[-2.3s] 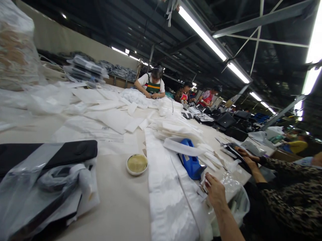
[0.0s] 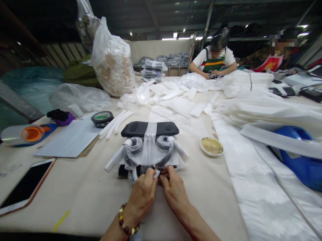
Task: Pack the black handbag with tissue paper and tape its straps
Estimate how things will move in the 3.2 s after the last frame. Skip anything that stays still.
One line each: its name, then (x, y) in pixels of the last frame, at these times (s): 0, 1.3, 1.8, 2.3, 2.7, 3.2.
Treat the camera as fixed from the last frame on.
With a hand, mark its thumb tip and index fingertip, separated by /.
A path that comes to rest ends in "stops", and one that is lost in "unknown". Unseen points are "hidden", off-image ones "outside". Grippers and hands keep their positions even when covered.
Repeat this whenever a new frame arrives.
white foam strip: (282, 141) (268, 138) (282, 113) hidden hidden hidden
right hand: (163, 176)/(161, 176) (292, 147)/(281, 139) (320, 119)/(309, 111) (264, 116)/(262, 112) (178, 192)/(166, 184) (175, 160)/(165, 158)

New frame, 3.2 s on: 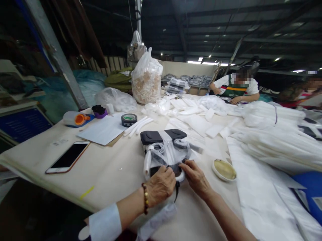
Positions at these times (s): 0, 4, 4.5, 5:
black handbag with wrapped straps: (165, 150) (159, 155) (164, 153) (169, 151)
brown paper strip: hidden (223, 171) (221, 182) (219, 200)
left hand: (173, 181)/(172, 181) (172, 183)/(181, 188) unknown
right hand: (187, 170)/(178, 166) (226, 179)/(224, 170) unknown

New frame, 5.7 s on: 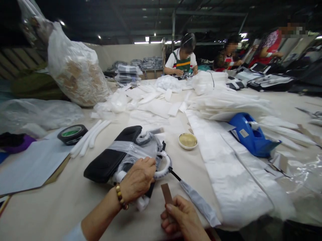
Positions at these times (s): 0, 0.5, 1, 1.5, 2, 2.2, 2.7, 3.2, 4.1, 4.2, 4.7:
brown paper strip: (168, 197) (175, 196) (175, 197) (184, 176) (186, 163) (186, 163) (184, 161) (181, 163) (166, 189) (166, 187) (156, 166)
right hand: (166, 202)/(169, 210) (172, 196)/(173, 204) (172, 199)/(171, 203) (182, 178)/(179, 184) (186, 145)/(187, 141) (194, 140)/(193, 141) (189, 167)/(189, 165) (189, 168)/(188, 167) (165, 195)/(170, 206) (165, 189)/(168, 198) (156, 178)/(155, 174)

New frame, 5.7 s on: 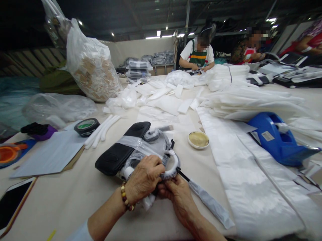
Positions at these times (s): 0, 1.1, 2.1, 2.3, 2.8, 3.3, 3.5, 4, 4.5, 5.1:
left hand: (158, 174)/(162, 175) (158, 175)/(160, 180) (158, 174)/(161, 185) (161, 175)/(161, 186) (161, 182)/(163, 189) (158, 175)/(162, 179) (160, 173)/(164, 172) (162, 173)/(164, 176) (161, 173)/(163, 176) (163, 173)/(160, 178)
right hand: (163, 177)/(163, 174) (163, 177)/(163, 178) (163, 176)/(163, 179) (163, 177)/(163, 180) (163, 178)/(164, 179) (162, 178)/(164, 178) (164, 177)/(164, 177) (164, 177)/(164, 180) (163, 176)/(163, 184) (164, 179)/(166, 182)

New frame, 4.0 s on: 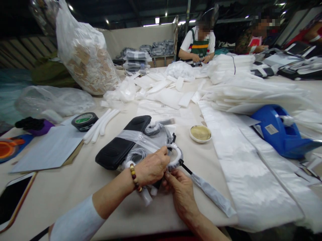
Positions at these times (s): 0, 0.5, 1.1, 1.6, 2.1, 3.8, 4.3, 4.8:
left hand: (164, 167)/(166, 170) (163, 167)/(165, 170) (165, 167)/(162, 172) (164, 172)/(163, 179) (165, 173)/(164, 179) unknown
right hand: (166, 171)/(166, 174) (165, 170)/(165, 177) (166, 173)/(168, 175) (168, 175)/(172, 178) (167, 172)/(170, 177) outside (279, 156)/(277, 158) (167, 174)/(166, 176)

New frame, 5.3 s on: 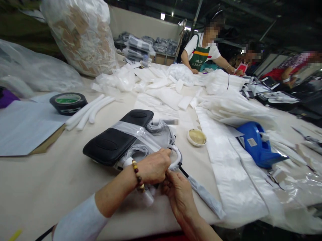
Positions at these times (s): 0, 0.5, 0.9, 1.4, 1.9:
left hand: (162, 168)/(165, 173) (161, 167)/(169, 165) (163, 168)/(166, 172) stops

